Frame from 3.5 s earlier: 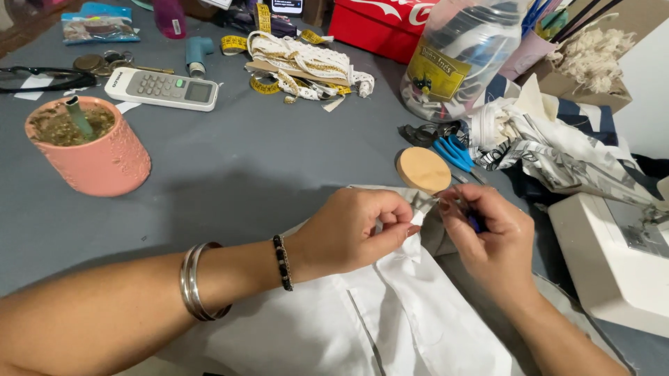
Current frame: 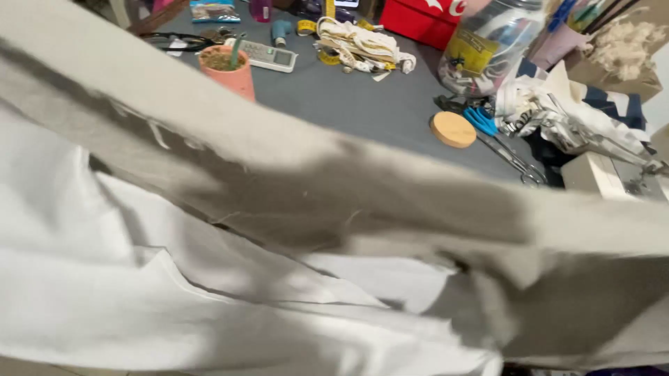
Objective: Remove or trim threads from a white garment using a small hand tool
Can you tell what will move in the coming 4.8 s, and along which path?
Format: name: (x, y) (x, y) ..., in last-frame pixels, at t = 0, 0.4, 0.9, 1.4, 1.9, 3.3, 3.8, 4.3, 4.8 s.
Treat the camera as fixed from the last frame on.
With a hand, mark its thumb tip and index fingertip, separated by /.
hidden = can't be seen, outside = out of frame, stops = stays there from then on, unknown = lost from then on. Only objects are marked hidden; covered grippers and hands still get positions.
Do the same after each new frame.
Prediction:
white garment: (314, 251) (276, 266) (296, 280) (290, 272) (293, 276) (306, 279) stops
blue-handled thread snips: hidden hidden (429, 309) (424, 311) (424, 314) (427, 302) (418, 336) (413, 337) (412, 339)
left hand: (258, 124)/(274, 116) (397, 256)/(409, 237) (358, 308)/(379, 285) (384, 312)/(369, 284) (390, 301)/(376, 301) (397, 313)/(404, 318) (383, 312)/(394, 310) (386, 312)/(393, 310) (384, 320)/(395, 319)

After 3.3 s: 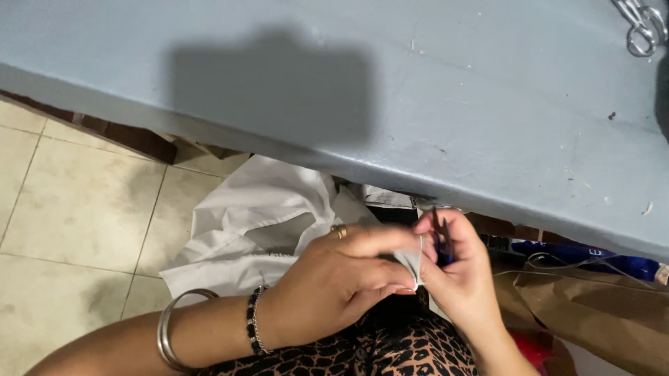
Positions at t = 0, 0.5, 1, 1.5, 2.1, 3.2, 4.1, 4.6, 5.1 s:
blue-handled thread snips: (442, 240) (426, 283) (418, 279) (417, 281) (458, 287) (444, 289) (423, 281) stops
left hand: (404, 283)/(413, 286) (382, 264)/(397, 259) (386, 270)/(396, 263) (382, 273)/(397, 269) (389, 274)/(391, 268) (402, 283)/(392, 271) (396, 263)/(405, 263) (397, 263)/(405, 266) (399, 272)/(409, 271)
right hand: (408, 251)/(417, 236) (442, 284)/(408, 305) (433, 283)/(410, 309) (430, 280)/(402, 295) (409, 289)/(423, 275) (408, 281)/(414, 268) (436, 282)/(408, 303) (437, 279)/(411, 301) (431, 276)/(423, 309)

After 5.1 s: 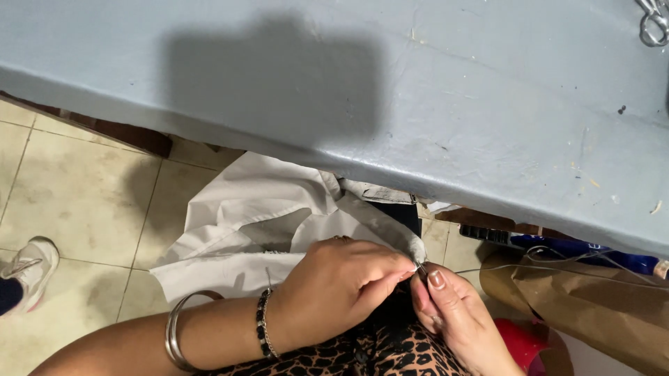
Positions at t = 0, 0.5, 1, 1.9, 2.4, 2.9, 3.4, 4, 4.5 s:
blue-handled thread snips: (424, 277) (462, 299) (448, 285) (445, 281) (432, 251) (422, 282) (421, 280) (418, 279) (445, 280)
left hand: (401, 272)/(411, 270) (400, 273)/(403, 268) (395, 271)/(396, 267) (402, 273)/(402, 271) (402, 275)/(406, 275) (393, 268)/(398, 269) stops
right hand: (433, 274)/(424, 307) (450, 301)/(427, 297) (412, 271)/(423, 260) (415, 264)/(425, 256) (407, 258)/(410, 240) (438, 277)/(412, 308) (435, 274)/(411, 307) (427, 276)/(405, 286) (412, 279)/(415, 255)

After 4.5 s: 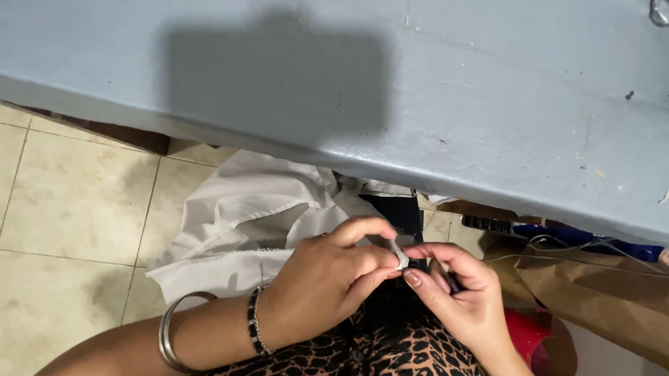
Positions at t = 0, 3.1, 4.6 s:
white garment: (266, 217) (154, 234) (154, 234)
pink mate cup with green straw: hidden (450, 235) outside
left hand: (392, 270)/(393, 267) (495, 285)/(503, 214) outside

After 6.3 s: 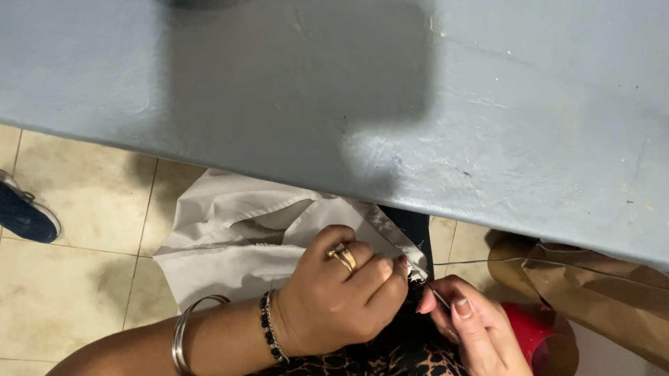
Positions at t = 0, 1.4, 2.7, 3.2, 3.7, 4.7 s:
white garment: (274, 230) (279, 227) hidden hidden (250, 267) (274, 235)
blue-handled thread snips: (440, 300) (427, 282) hidden hidden (445, 275) (425, 277)
left hand: (410, 258)/(389, 279) (414, 283)/(407, 283) unknown
right hand: (458, 300)/(423, 315) (439, 284)/(419, 315) unknown

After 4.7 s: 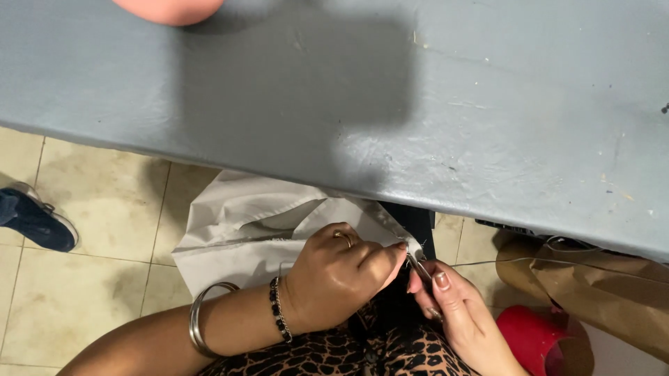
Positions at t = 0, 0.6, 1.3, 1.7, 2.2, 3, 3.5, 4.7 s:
blue-handled thread snips: (422, 272) (421, 270) (417, 271) (412, 271) (449, 282) (455, 285) (454, 265) (414, 270)
left hand: (401, 250)/(394, 253) (398, 252)/(396, 253) (405, 262)/(404, 254) (401, 266)/(400, 271) (401, 262)/(377, 276) (421, 284)/(396, 255) (396, 246)/(384, 260) (400, 264)/(396, 253)
right hand: (440, 275)/(409, 295) (437, 272)/(410, 295) (424, 268)/(408, 292) (423, 272)/(413, 299) (411, 277)/(426, 256) (430, 273)/(438, 264) (435, 263)/(452, 242) (428, 272)/(404, 297)

